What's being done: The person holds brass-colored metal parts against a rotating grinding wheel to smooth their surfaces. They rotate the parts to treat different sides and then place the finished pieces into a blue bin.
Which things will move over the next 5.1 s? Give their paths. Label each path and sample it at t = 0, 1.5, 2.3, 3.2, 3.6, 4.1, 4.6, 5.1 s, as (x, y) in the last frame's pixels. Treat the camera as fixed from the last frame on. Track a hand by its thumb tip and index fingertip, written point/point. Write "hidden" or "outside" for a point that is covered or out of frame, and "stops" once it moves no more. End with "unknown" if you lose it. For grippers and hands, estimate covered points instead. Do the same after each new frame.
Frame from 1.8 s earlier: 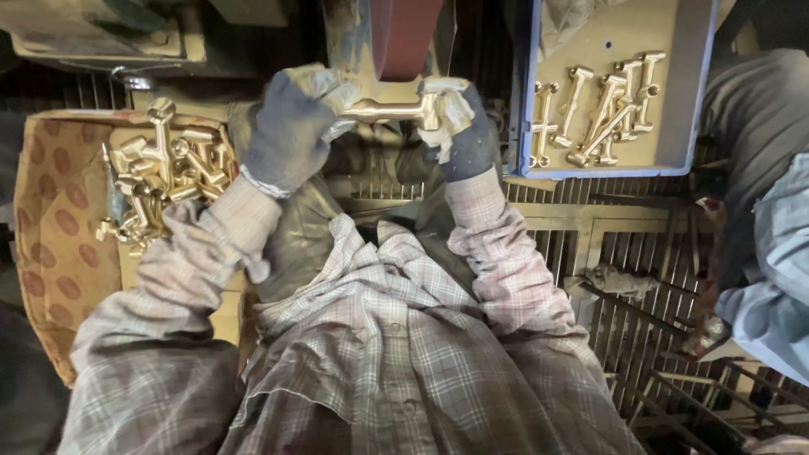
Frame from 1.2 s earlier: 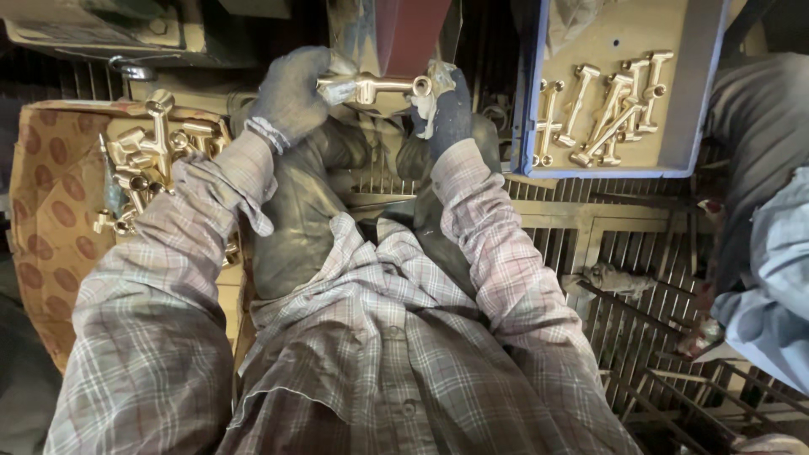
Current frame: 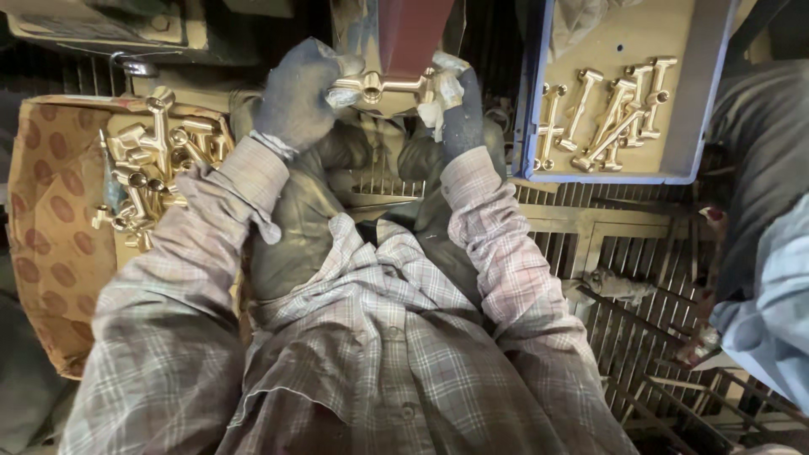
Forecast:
brass faucet body: (383, 85) (378, 97) (384, 82) (390, 106) (302, 156) (153, 227) stops
brass faucet body: (551, 128) (551, 128) (551, 128) (551, 128) (551, 128) (551, 128) (572, 116) (547, 176)
left hand: (354, 92)/(354, 66) (342, 90)/(348, 83) (358, 93)/(359, 71) (352, 109)/(367, 117) (292, 189)/(320, 191) (227, 211)/(210, 200) (216, 199)/(198, 194) (438, 218)/(436, 169)
right hand: (446, 72)/(440, 56) (436, 85)/(426, 99) (443, 69)/(445, 49) (453, 98)/(445, 97) (499, 125)/(499, 113) (544, 122)/(556, 120) (554, 122)/(563, 123) (560, 165)/(555, 161)

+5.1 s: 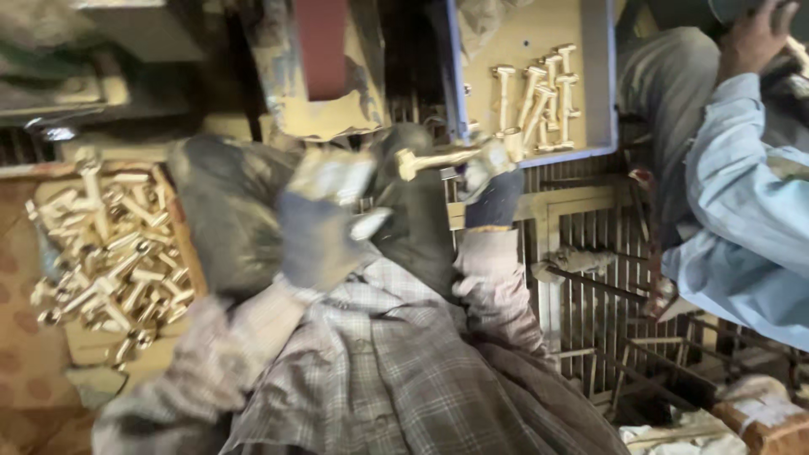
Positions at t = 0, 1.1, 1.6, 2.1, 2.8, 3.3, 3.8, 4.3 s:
brass faucet body: (453, 157) (300, 134) (288, 102) (284, 118) (293, 118) (278, 101) (276, 112) (276, 95)
left hand: (373, 217)/(357, 168) (290, 145)/(280, 137) (264, 116)/(269, 102) (289, 134)/(277, 108) (268, 135)/(270, 108) (273, 113)/(263, 89) (266, 113)/(273, 102) (270, 109)/(263, 94)
right hand: (492, 145)/(488, 142) (385, 104)/(374, 96) (365, 122)/(362, 117) (373, 98)/(359, 95) (383, 102)/(372, 89) (372, 87)/(372, 71) (363, 92)/(357, 89) (370, 75)/(362, 62)

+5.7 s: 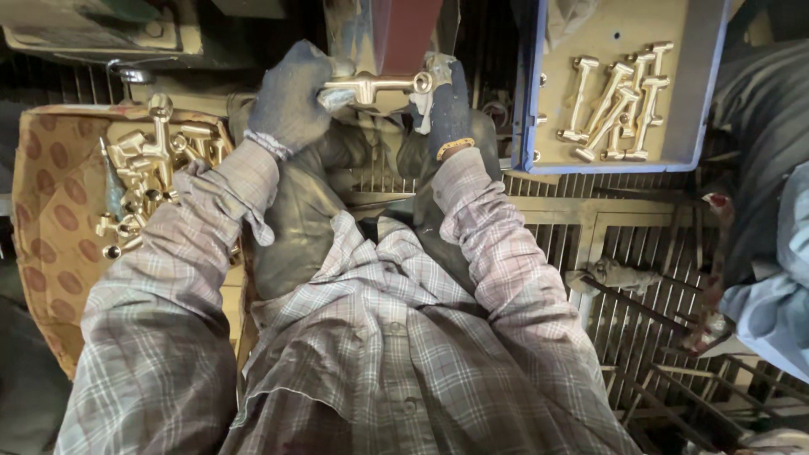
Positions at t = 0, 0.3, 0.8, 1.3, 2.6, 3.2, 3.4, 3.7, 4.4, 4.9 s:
brass faucet body: (377, 85) (377, 83) (366, 85) (386, 73) (373, 99) (384, 71) (386, 81) (378, 90) (379, 84) (395, 112)
left hand: (346, 96)/(346, 72) (343, 99)/(340, 75) (318, 92)/(333, 83) (344, 85)/(348, 60) (330, 103)/(348, 101) (343, 94)/(350, 64) (334, 102)/(337, 88) (341, 92)/(353, 78) (337, 92)/(348, 74) (360, 104)/(381, 107)
right hand: (442, 74)/(446, 55) (440, 76)/(439, 61) (432, 82)/(425, 71) (451, 73)/(447, 49) (431, 89)/(431, 79) (459, 62)/(450, 51) (446, 62)/(439, 55) (436, 76)/(425, 73) (445, 65)/(434, 86) (453, 94)/(453, 76)

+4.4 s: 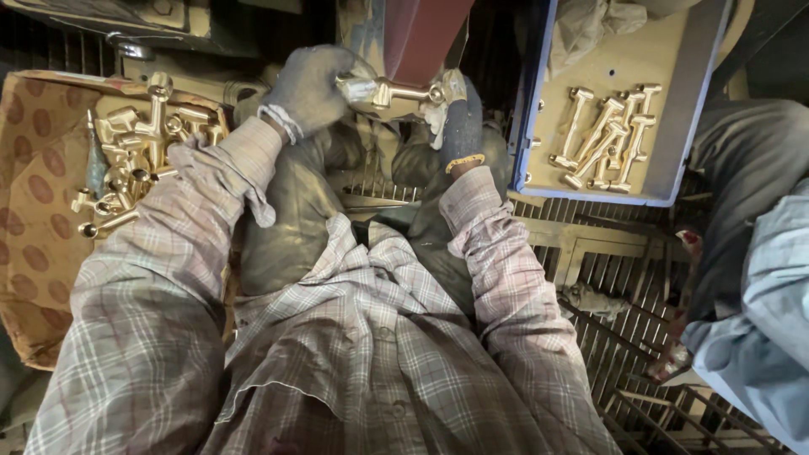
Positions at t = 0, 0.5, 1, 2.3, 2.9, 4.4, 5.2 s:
brass faucet body: (393, 91) (408, 121) (457, 223) (403, 102) (385, 101) (400, 127) (398, 92)
left hand: (352, 94)/(365, 78) (374, 108)/(394, 114) (444, 222)/(450, 231) (371, 111)/(377, 92) (354, 91)/(365, 91) (347, 141)/(362, 115) (361, 93)/(366, 77)
right hand: (458, 80)/(445, 98) (467, 110)/(468, 93) (433, 257)/(438, 237) (471, 97)/(459, 84) (443, 101)/(436, 95) (469, 118)/(463, 101) (454, 91)/(449, 82)

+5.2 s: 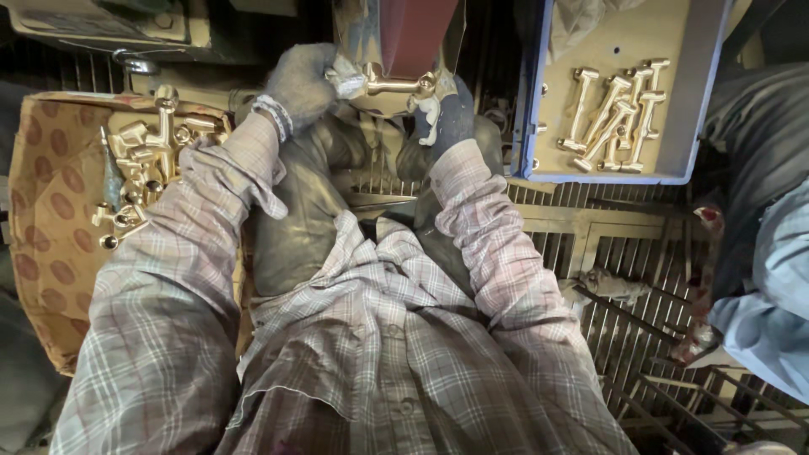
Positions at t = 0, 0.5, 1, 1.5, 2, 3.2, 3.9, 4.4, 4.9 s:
brass faucet body: (384, 86) (382, 93) (380, 78) (381, 103) (380, 83) (388, 78) (364, 92) (398, 92) (381, 90)
left hand: (345, 90)/(349, 73) (354, 101)/(347, 86) (350, 87)/(346, 70) (344, 106)/(355, 85) (355, 99)/(355, 70) (347, 90)/(342, 70) (324, 87)/(335, 85) (359, 108)/(358, 87) (336, 82)/(341, 73)
right hand: (442, 81)/(436, 72) (445, 93)/(438, 82) (440, 78)/(435, 64) (450, 87)/(433, 90) (450, 69)/(449, 54) (445, 81)/(439, 59) (427, 101)/(418, 106) (472, 75)/(456, 62) (444, 76)/(429, 98)

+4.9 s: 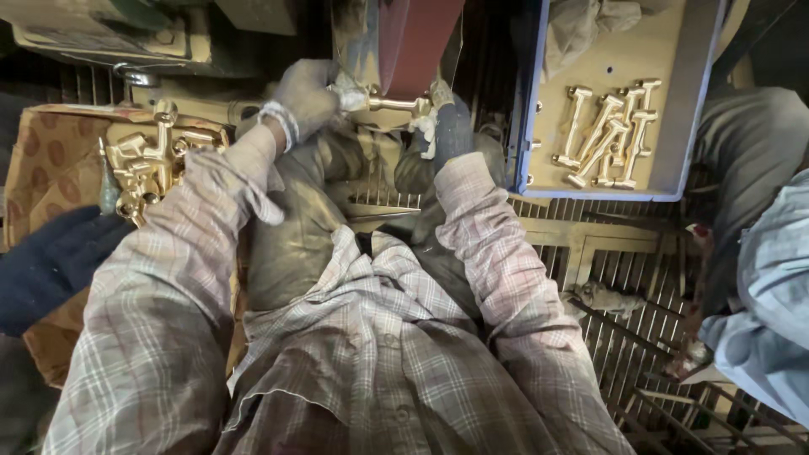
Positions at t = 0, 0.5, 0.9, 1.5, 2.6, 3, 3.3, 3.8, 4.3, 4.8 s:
brass faucet body: (384, 102) (389, 119) (384, 96) (373, 105) (172, 287) stops
brass faucet body: (536, 144) (536, 144) (536, 144) (536, 144) (536, 144) (536, 144) (548, 131) (548, 164) (417, 196) (409, 196)
left hand: (341, 94)/(346, 86) (359, 125)/(351, 112) (350, 105)/(357, 80) (346, 89)/(352, 99) (232, 248)/(227, 239) (295, 201)/(269, 187) (298, 193)/(275, 179) (431, 214)/(428, 163) (377, 213)/(387, 195) (361, 210)/(380, 182)
right hand: (445, 89)/(431, 110) (449, 92)/(447, 79) (451, 86)/(456, 67) (434, 91)/(418, 98) (540, 164)/(551, 157) (532, 136)/(540, 132) (536, 135)/(549, 137) (583, 167)/(584, 155) (483, 199)/(493, 175) (507, 167)/(507, 149)

